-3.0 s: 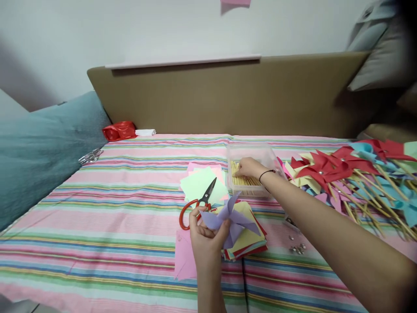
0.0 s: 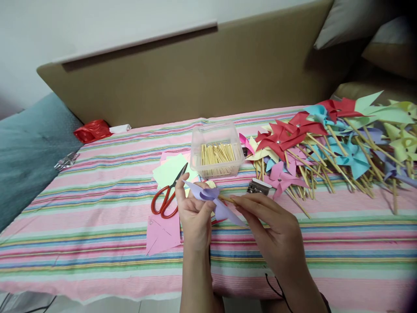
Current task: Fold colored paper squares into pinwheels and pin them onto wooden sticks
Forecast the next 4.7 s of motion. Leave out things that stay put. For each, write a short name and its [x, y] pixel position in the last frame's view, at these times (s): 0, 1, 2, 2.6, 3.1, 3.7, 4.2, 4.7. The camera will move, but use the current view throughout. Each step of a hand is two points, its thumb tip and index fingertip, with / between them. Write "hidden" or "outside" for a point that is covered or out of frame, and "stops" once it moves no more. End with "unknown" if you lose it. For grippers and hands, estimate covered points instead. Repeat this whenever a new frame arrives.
purple paper pinwheel: [212, 200] [213, 221] [217, 185] [208, 185] [205, 187] [207, 185] [212, 184] [219, 175]
wooden stick: [232, 201] [224, 210] [233, 202] [226, 206] [225, 208] [226, 208] [233, 204] [238, 200]
left hand: [215, 197]/[184, 173] [201, 197]/[185, 183] [220, 187]/[202, 173] [208, 186]/[192, 180] [205, 187]/[188, 185] [208, 185]/[187, 182] [194, 181]/[190, 183] [223, 188]/[213, 185]
right hand: [242, 208]/[229, 200] [245, 217]/[224, 208] [231, 203]/[228, 201] [231, 210]/[227, 213] [229, 217]/[228, 213] [229, 215]/[228, 214] [237, 208]/[232, 210] [239, 204]/[236, 205]

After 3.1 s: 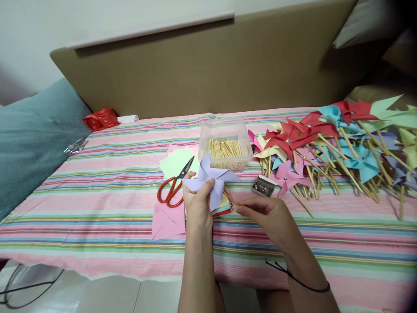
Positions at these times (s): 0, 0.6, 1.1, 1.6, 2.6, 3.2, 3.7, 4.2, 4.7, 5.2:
purple paper pinwheel: [212, 178] [215, 176] [219, 175] [227, 167] [410, 84] [382, 101] [384, 105] stops
wooden stick: [232, 199] [232, 199] [239, 196] [244, 192] outside [410, 120] hidden hidden hidden hidden
pale yellow pinwheel paper: [222, 203] [222, 203] [222, 203] [222, 203] [222, 203] [222, 203] [222, 203] [222, 203] [208, 199] [205, 195]
small white labeled lid: hidden hidden hidden hidden hidden hidden [205, 192] [202, 191] [198, 189] [186, 185]
left hand: [214, 178]/[196, 175] [218, 176]/[195, 172] [203, 171]/[198, 174] [231, 180]/[220, 176] [221, 168]/[214, 168] [211, 166]/[206, 166] [181, 172]/[174, 172] [211, 191]/[203, 186] [207, 192]/[203, 188] [194, 185]/[190, 184]
right hand: [235, 208]/[233, 204] [235, 206]/[233, 205] [243, 200]/[238, 202] [246, 196]/[242, 198] [413, 124]/[398, 135] [410, 117]/[404, 129] [316, 165]/[304, 181] [219, 193]/[218, 188] [220, 195]/[217, 186] [221, 194]/[223, 198]

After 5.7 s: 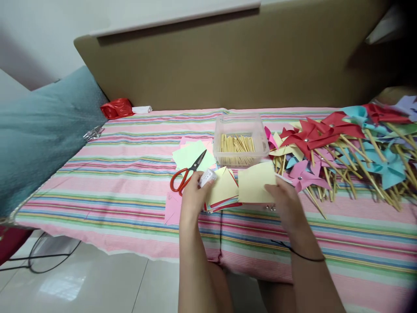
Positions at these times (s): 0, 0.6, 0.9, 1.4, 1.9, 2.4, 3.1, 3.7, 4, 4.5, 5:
pale yellow pinwheel paper: [257, 183] [277, 171] [271, 184] [261, 191] [260, 187] [259, 185] [259, 183] [256, 183] [258, 187] stops
small white labeled lid: [208, 177] [218, 182] stops
left hand: [213, 181]/[210, 178] [225, 183]/[217, 172] [233, 163]/[249, 185] [256, 184]/[259, 187] [256, 184]/[254, 176] [255, 182]/[255, 178] [254, 181]/[254, 175] [256, 184]/[251, 175] [258, 188]/[254, 181] [259, 184]/[252, 176] [258, 182]/[251, 175]
right hand: [263, 184]/[259, 185] [280, 181]/[281, 177] [280, 189]/[284, 195] [281, 193]/[277, 199] [289, 179]/[284, 177] [273, 179]/[273, 176] [266, 182]/[267, 178] [263, 182]/[271, 175] [261, 183]/[272, 170] stops

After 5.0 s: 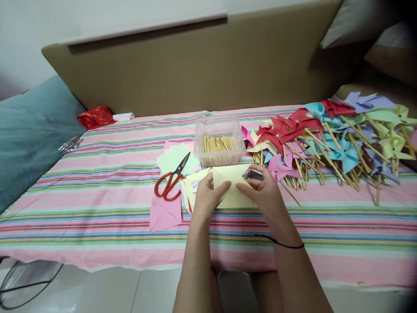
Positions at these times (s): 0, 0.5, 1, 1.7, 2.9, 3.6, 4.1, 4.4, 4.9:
left hand: [233, 180]/[229, 175] [222, 173]/[230, 178] [236, 179]/[228, 176] [234, 181]/[227, 175] [237, 182]/[220, 169] [236, 185]/[221, 170] [239, 185]/[225, 172] [220, 174]/[217, 168] [225, 185]/[227, 185]
right hand: [237, 182]/[248, 169] [238, 183]/[249, 170] [237, 183]/[248, 170] [236, 184]/[247, 169] [237, 183]/[251, 168] [237, 185]/[250, 169] [236, 186]/[249, 171] [243, 180]/[257, 169] [244, 180]/[256, 171]

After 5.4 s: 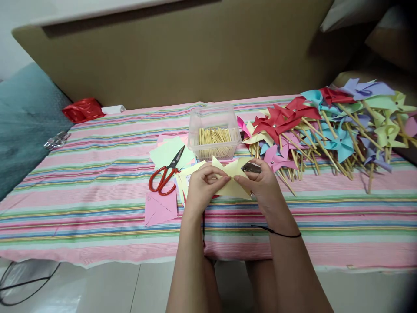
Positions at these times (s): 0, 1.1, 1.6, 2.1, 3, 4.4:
pale yellow pinwheel paper: [232, 177] [231, 180] [230, 179] [229, 179] [224, 173] [227, 165]
left hand: [232, 177]/[227, 178] [232, 178]/[211, 166] [231, 178]/[210, 164] [229, 177]/[208, 163] [225, 170]/[207, 161] [229, 165]/[208, 161]
right hand: [234, 175]/[248, 162] [232, 176]/[246, 162] [232, 176]/[245, 162] [233, 174]/[245, 161] [244, 165]/[246, 161] [230, 167]/[232, 169]

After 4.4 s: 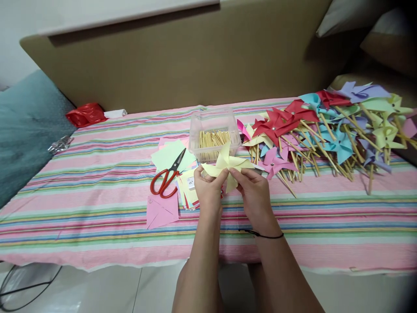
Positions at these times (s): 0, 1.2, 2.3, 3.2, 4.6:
pale yellow pinwheel paper: [227, 168] [230, 167] [229, 178] [211, 170] [213, 171]
left hand: [229, 168]/[209, 164] [232, 168]/[212, 165] [230, 179]/[210, 164] [212, 169]/[191, 163] [214, 170]/[193, 162]
right hand: [231, 169]/[233, 172] [232, 168]/[235, 177] [231, 180]/[243, 189] [248, 185]/[247, 187] [240, 174]/[240, 177]

